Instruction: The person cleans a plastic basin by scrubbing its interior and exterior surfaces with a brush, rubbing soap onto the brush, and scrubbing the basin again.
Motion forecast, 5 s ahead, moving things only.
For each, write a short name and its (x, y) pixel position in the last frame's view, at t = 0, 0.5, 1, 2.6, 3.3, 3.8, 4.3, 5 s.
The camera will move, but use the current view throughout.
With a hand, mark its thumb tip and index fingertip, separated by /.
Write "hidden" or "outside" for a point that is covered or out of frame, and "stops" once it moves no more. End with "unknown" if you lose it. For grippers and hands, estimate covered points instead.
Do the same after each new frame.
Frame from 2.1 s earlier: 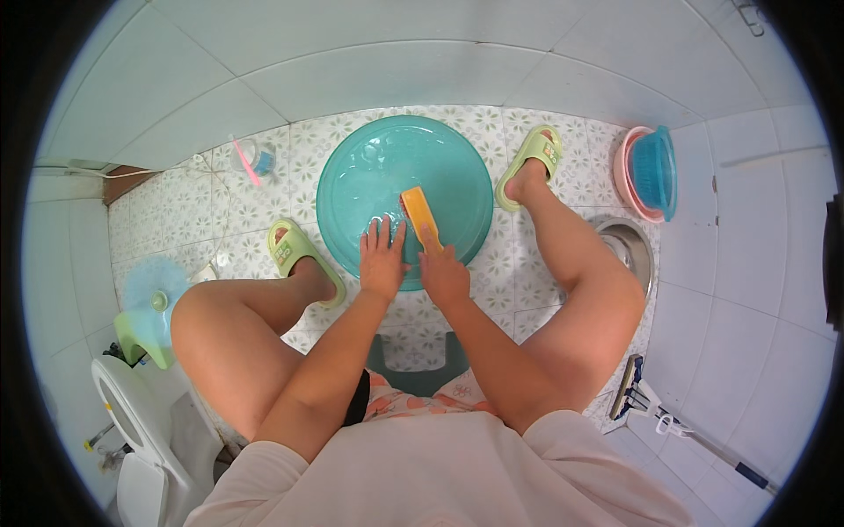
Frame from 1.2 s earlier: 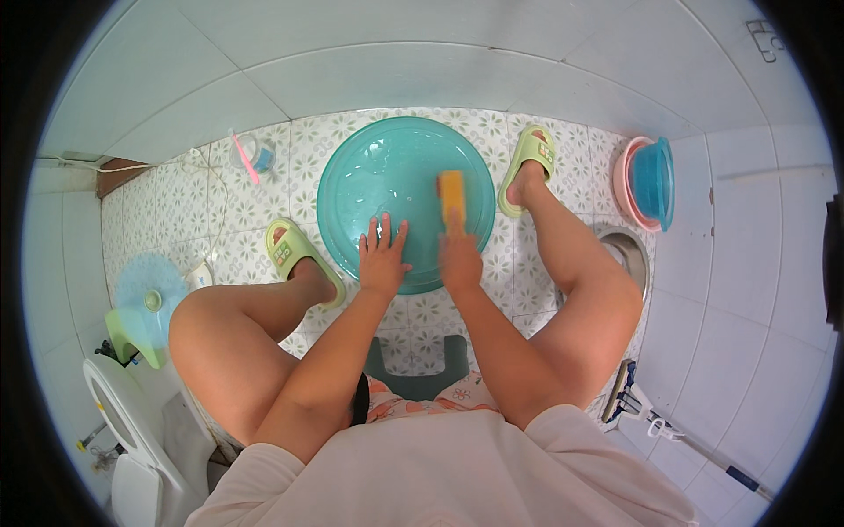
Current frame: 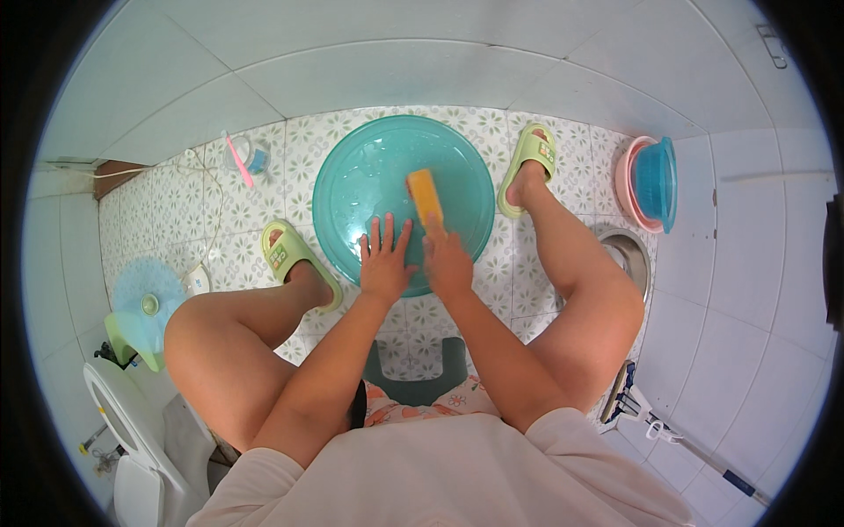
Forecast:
orange scrub brush with red bristles: (427, 203) (449, 195) (462, 187) (461, 191) (457, 189) (416, 161) (382, 160) (439, 168)
right hand: (430, 236)/(440, 208) (444, 227)/(460, 201) (449, 220)/(464, 194) (448, 220)/(464, 191) (446, 221)/(461, 192) (410, 197)/(418, 167) (392, 194)/(398, 163) (424, 205)/(432, 176)

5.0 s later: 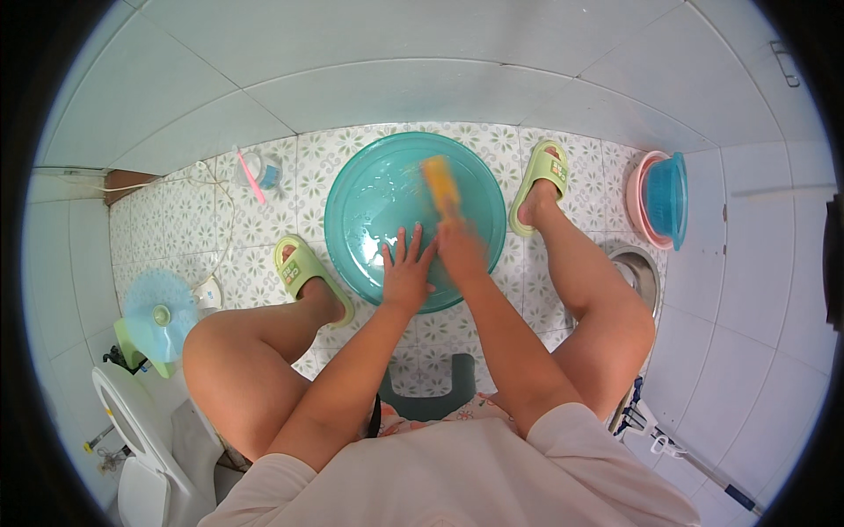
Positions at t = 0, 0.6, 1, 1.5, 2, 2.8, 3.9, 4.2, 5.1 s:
orange scrub brush with red bristles: (443, 190) (453, 194) (425, 205) (414, 216) (408, 220) (394, 214) (382, 196) (366, 200) (365, 220)
left hand: (425, 286)/(431, 237) (421, 285)/(395, 228) (420, 285)/(401, 229) (410, 285)/(406, 239) (406, 286)/(406, 242) (402, 286)/(405, 249) (396, 286)/(398, 252) (395, 283)/(397, 252) (378, 291)/(339, 258)
right hand: (428, 227)/(436, 197) (444, 228)/(457, 198) (424, 242)/(431, 210) (422, 252)/(426, 219) (416, 259)/(420, 224) (405, 246)/(405, 214) (388, 231)/(389, 199) (380, 231)/(382, 197) (380, 254)/(376, 221)

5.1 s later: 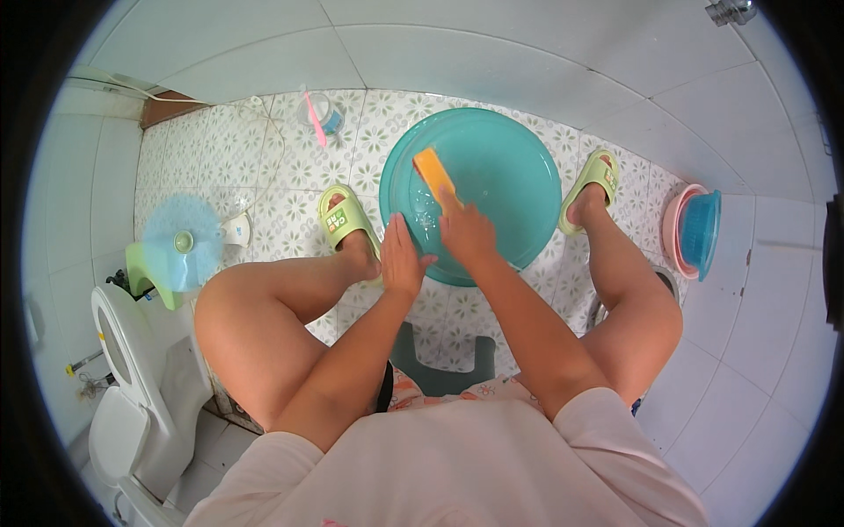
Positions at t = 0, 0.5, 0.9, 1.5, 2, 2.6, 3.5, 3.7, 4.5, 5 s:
orange scrub brush with red bristles: (438, 182) (431, 188) (437, 213) (433, 205) (453, 244) (493, 255) (508, 251) (513, 250) (479, 260) (477, 254)
left hand: (431, 255)/(401, 214) (435, 251)/(401, 210) (434, 253)/(399, 208) (434, 253)/(404, 209) (432, 251)/(402, 208) (434, 247)/(402, 203) (437, 249)/(429, 213) (438, 253)/(440, 225) (436, 252)/(439, 241) (435, 251)/(439, 240)
right hand: (445, 218)/(449, 185) (441, 228)/(443, 195) (445, 254)/(444, 221) (438, 248)/(442, 215) (465, 284)/(461, 248) (494, 292)/(498, 260) (504, 285)/(517, 255) (509, 281)/(523, 253) (490, 291)/(490, 262) (485, 290)/(487, 261)

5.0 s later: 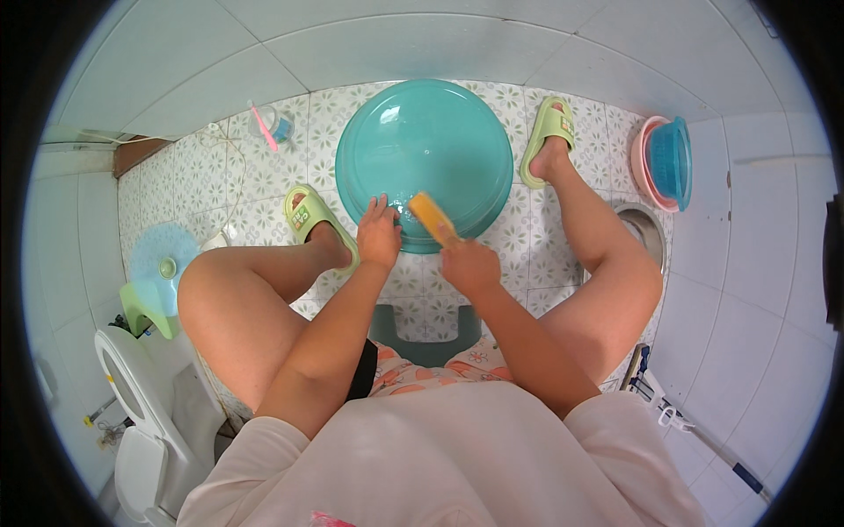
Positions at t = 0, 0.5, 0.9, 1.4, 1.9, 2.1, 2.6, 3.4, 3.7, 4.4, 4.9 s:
orange scrub brush with red bristles: (434, 220) (453, 205) (452, 206) (455, 205) (454, 203) (456, 202) (458, 213) (448, 189) (441, 185) (408, 202) (420, 173)
left hand: (395, 226)/(395, 215) (395, 227)/(399, 211) (396, 232)/(414, 211) (401, 234)/(416, 207) (399, 234)/(415, 208) (398, 234)/(409, 213) (396, 230)/(398, 216) stops
right hand: (449, 253)/(445, 225) (459, 238)/(462, 206) (458, 239)/(464, 206) (458, 246)/(466, 205) (458, 248)/(466, 204) (459, 245)/(468, 201) (467, 255)/(460, 217) (448, 229)/(451, 195) (442, 223)/(445, 190) (421, 233)/(420, 198) (423, 213)/(423, 177)

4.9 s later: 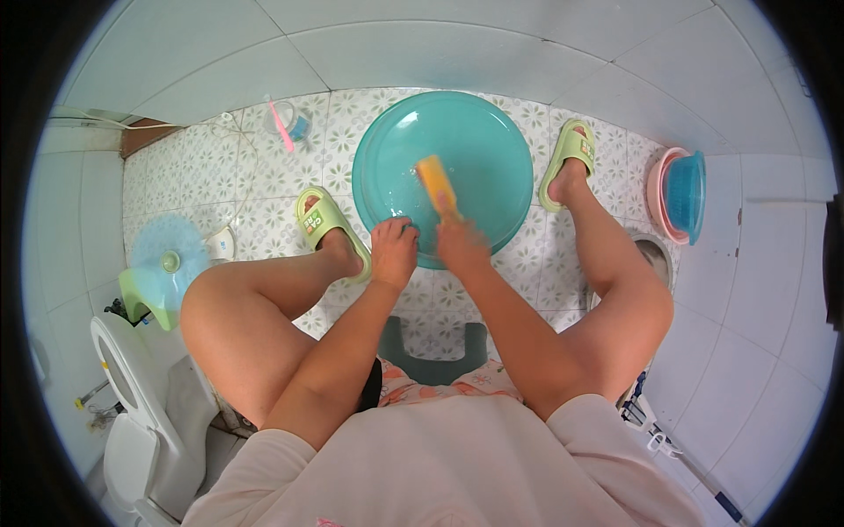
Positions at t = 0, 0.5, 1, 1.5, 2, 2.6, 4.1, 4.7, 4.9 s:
orange scrub brush with red bristles: (439, 190) (450, 183) (440, 191) (416, 188) (424, 163) (442, 166) (447, 212) (448, 201) (453, 202)
left hand: (411, 238)/(415, 230) (420, 240)/(416, 231) (417, 239)/(413, 229) (416, 233)/(405, 198) (420, 229)/(410, 195) (420, 235)/(413, 197) (388, 264)/(386, 262) (409, 261)/(409, 251) (407, 253)/(407, 248)
right hand: (439, 232)/(442, 195) (443, 224)/(450, 188) (437, 229)/(444, 191) (425, 223)/(429, 186) (429, 200)/(440, 165) (429, 205)/(438, 170) (450, 252)/(464, 242) (449, 243)/(461, 229) (451, 242)/(465, 228)

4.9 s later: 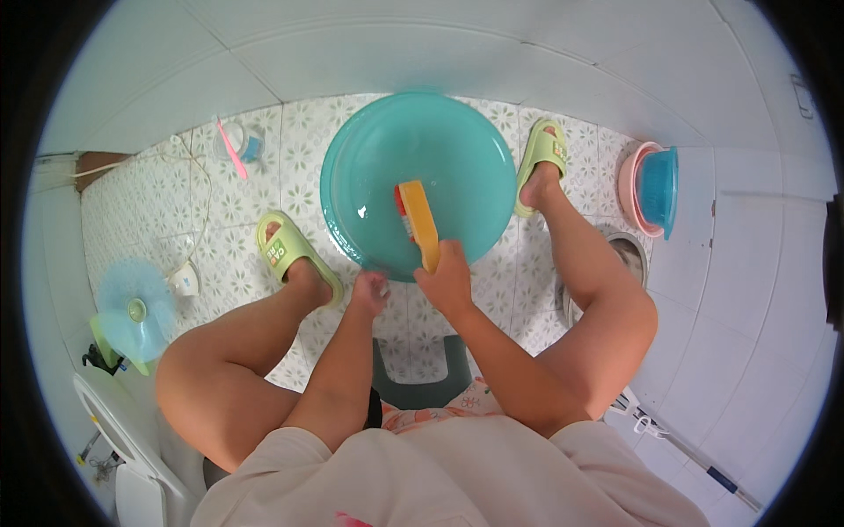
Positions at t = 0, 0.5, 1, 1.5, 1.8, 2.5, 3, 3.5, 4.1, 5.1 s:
large teal plastic basin: (418, 184) (413, 186) (387, 186) (383, 186) (409, 204) (400, 197) (421, 196) (422, 193) (409, 197) (409, 197)
orange scrub brush with red bristles: (419, 221) (448, 222) (432, 216) (474, 211) (483, 209) (483, 207) (503, 207) (459, 218) (377, 230) hidden
left hand: (372, 271)/(372, 265) (348, 263)/(353, 252) (278, 251)/(298, 246) (262, 249)/(276, 242) (304, 239)/(308, 239) (299, 229)/(301, 233) (350, 252)/(353, 248) (346, 259)/(348, 253) (322, 234)/(317, 228) unknown
right hand: (421, 266)/(434, 249) (454, 261)/(467, 246) (435, 268)/(452, 247) (463, 255)/(478, 238) (472, 253)/(488, 239) (473, 250)/(488, 236) (490, 248)/(505, 231) (457, 256)/(470, 238) (377, 240)/(365, 230) unknown

